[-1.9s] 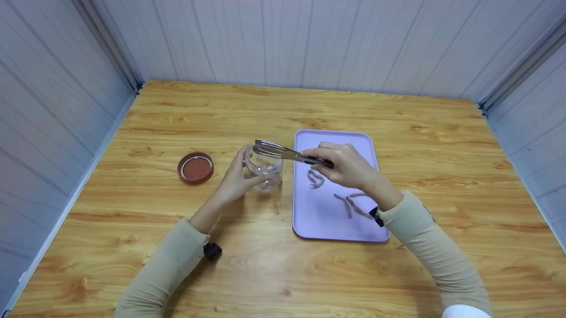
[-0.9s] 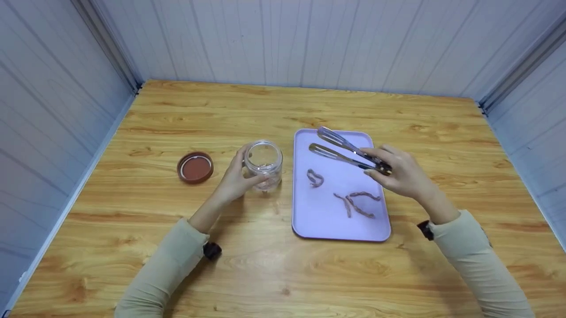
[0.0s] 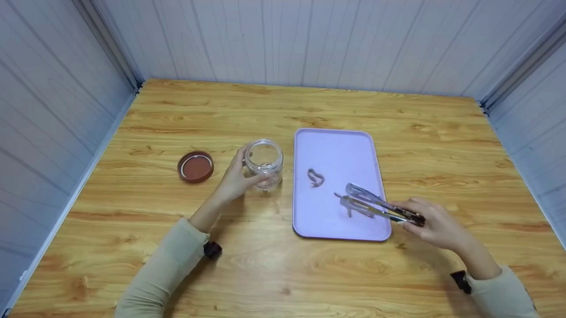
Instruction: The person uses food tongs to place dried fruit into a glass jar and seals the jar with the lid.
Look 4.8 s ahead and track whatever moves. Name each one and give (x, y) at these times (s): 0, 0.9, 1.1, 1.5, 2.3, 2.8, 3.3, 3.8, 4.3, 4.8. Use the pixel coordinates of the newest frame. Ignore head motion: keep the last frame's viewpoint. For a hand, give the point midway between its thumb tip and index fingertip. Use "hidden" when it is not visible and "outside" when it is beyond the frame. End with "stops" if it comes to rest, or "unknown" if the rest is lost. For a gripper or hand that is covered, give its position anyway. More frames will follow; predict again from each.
metal food tongs: (396, 213) (394, 222) (393, 221) (395, 217) (406, 195) (403, 179) (392, 160) (368, 151) (339, 154) (329, 156)
short dried fruit strip: (346, 203) (341, 202) (337, 203) (338, 200) (342, 176) (340, 160) (328, 142) (305, 136) (278, 145) hidden
right hand: (393, 214) (391, 223) (391, 223) (393, 219) (402, 199) (402, 182) (390, 163) (365, 154) (336, 156) (324, 158)

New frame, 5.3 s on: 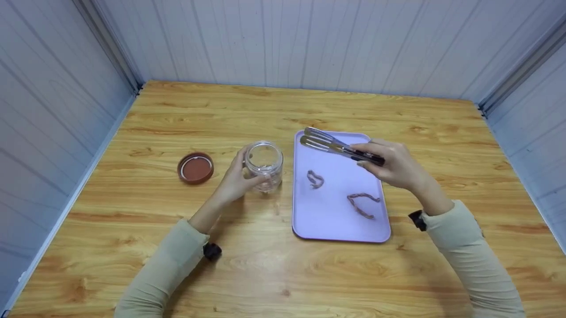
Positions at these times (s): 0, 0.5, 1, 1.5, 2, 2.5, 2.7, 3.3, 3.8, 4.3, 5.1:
metal food tongs: (356, 154) (374, 167) (369, 184) (364, 187) (361, 188) (363, 188) (366, 186) (372, 183) (379, 173) (374, 161) (342, 148)
curled dried fruit strips: (315, 179) (315, 179) (315, 179) (315, 179) (313, 180) (314, 179) (316, 178) (324, 174) (327, 161) (320, 150) (288, 138)
right hand: (352, 155) (371, 169) (367, 185) (360, 189) (357, 190) (360, 190) (362, 189) (370, 185) (376, 174) (371, 163) (339, 149)

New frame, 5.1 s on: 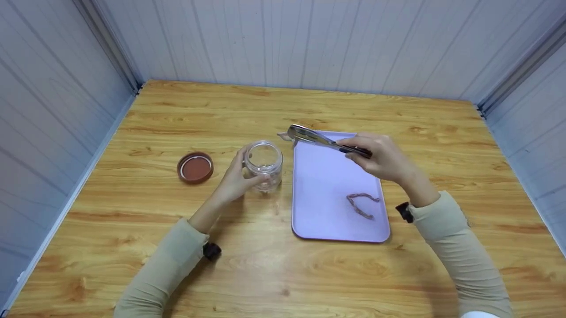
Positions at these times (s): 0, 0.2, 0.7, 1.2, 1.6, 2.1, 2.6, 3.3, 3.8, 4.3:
metal food tongs: (341, 148) (329, 149) (315, 161) (337, 155) (375, 169) (402, 193) (414, 206) (411, 205) (414, 204) (414, 192)
curled dried fruit strips: (288, 138) (275, 140) (265, 157) (270, 164) stops
wavy dried fruit strip: (363, 195) (363, 195) (363, 195) (363, 195) (363, 195) (363, 195) (363, 195) (363, 195) (364, 191) (362, 179)
right hand: (339, 149) (326, 151) (311, 162) (333, 159) (372, 170) (399, 195) (413, 208) (411, 208) (412, 206) (410, 194)

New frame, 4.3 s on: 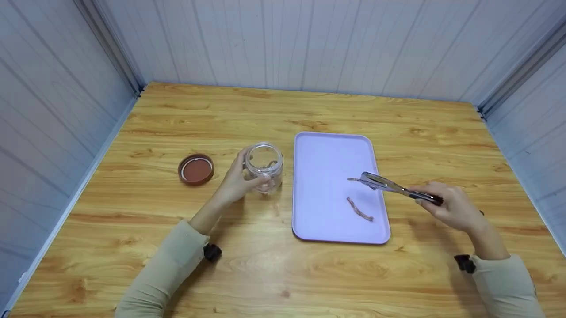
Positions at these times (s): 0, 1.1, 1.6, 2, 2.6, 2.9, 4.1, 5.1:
metal food tongs: (414, 193) (387, 164) (366, 156) (348, 152) (324, 150) (313, 153) (357, 154) (399, 194)
wavy dried fruit strip: (362, 180) (334, 156) (313, 151) (297, 149) (274, 149) (264, 152) hidden hidden
right hand: (410, 195) (385, 166) (364, 157) (346, 153) (322, 151) (312, 153) (354, 155) (394, 196)

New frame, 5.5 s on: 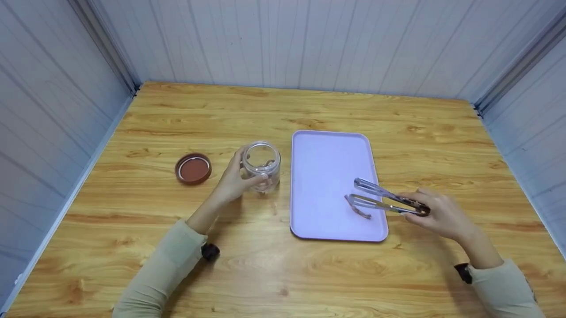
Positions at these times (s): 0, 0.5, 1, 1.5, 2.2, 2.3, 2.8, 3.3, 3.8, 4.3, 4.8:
metal food tongs: (402, 205) (400, 215) (399, 215) (399, 215) (401, 213) (401, 212) (403, 197) (398, 182) (379, 165) (347, 153) (327, 150)
thick dried fruit strip: (356, 209) (356, 209) (356, 209) (352, 204) (353, 200) (353, 198) (353, 183) (348, 168) (327, 153) (296, 145) (277, 145)
right hand: (398, 206) (396, 217) (396, 218) (396, 217) (398, 214) (398, 213) (397, 199) (394, 183) (374, 167) (343, 155) (323, 152)

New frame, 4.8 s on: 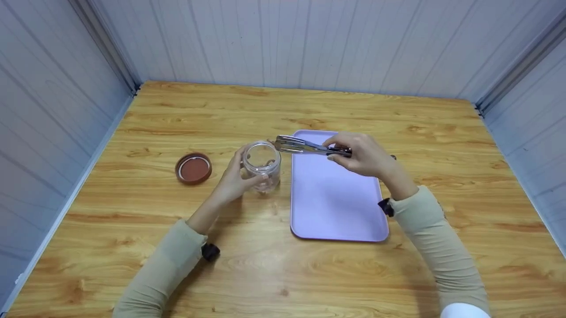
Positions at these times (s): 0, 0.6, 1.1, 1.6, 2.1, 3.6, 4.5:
metal food tongs: (327, 150) (308, 154) (312, 153) (337, 147) (361, 156) (429, 178) (432, 190)
thick dried fruit strip: (277, 145) (260, 150) hidden hidden hidden hidden hidden
right hand: (323, 152) (305, 154) (307, 153) (331, 149) (356, 155) (420, 169) (423, 180)

